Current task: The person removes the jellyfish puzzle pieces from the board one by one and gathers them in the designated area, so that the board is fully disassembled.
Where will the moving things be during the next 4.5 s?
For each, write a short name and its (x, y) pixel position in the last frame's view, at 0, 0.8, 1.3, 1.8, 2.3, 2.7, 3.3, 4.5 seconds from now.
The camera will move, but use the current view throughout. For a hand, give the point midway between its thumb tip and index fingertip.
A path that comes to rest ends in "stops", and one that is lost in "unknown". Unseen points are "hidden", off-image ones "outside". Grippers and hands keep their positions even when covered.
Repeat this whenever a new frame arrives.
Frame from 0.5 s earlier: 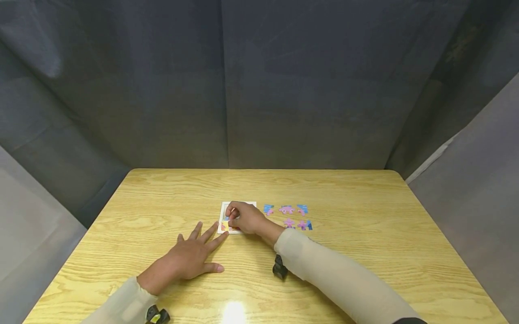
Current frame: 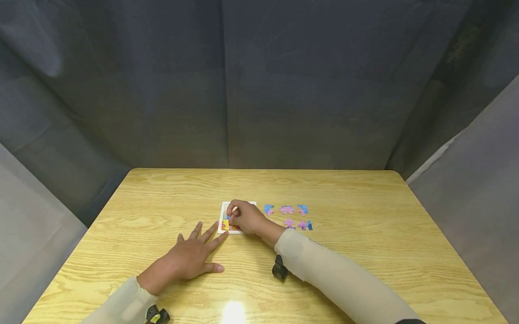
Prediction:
yellow and blue corner puzzle piece: (227, 223) (230, 220) (237, 220) (248, 222) (259, 231) (268, 237) (272, 243) (272, 244)
right hand: (237, 218) (240, 214) (247, 214) (257, 216) (268, 224) (277, 229) (280, 236) (279, 236)

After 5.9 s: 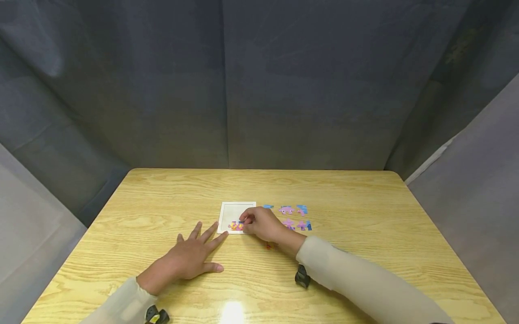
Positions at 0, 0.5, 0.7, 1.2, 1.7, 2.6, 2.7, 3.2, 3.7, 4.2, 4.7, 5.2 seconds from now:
pink and yellow edge puzzle piece: (237, 226) (237, 226) (237, 226) (236, 225) (236, 225) (239, 223) (240, 223) (246, 225) (257, 226) (270, 229) (285, 235) (291, 241)
right hand: (250, 225) (248, 226) (248, 226) (248, 226) (247, 224) (250, 220) (251, 220) (257, 221) (266, 222) (280, 224) (294, 228) (300, 235)

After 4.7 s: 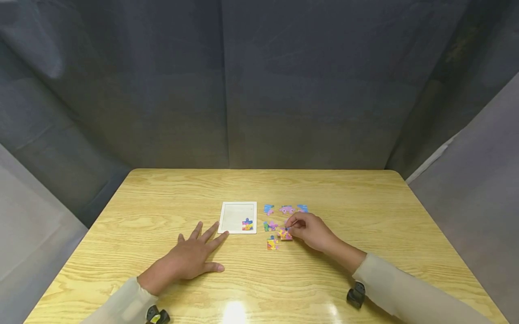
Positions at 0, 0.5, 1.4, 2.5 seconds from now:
pink and yellow edge puzzle piece: (285, 235) (292, 240) stops
right hand: (295, 228) (301, 234) stops

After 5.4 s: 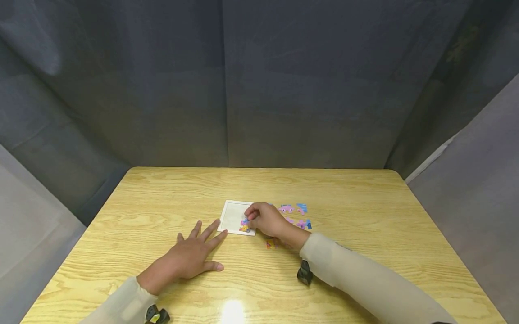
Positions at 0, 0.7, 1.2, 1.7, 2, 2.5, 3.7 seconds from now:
blue, purple and yellow corner puzzle piece: (245, 225) (245, 225) (245, 225) (244, 225) (243, 225) (248, 224) (305, 237)
right hand: (255, 220) (252, 223) (252, 226) (251, 224) (251, 223) (254, 220) (308, 227)

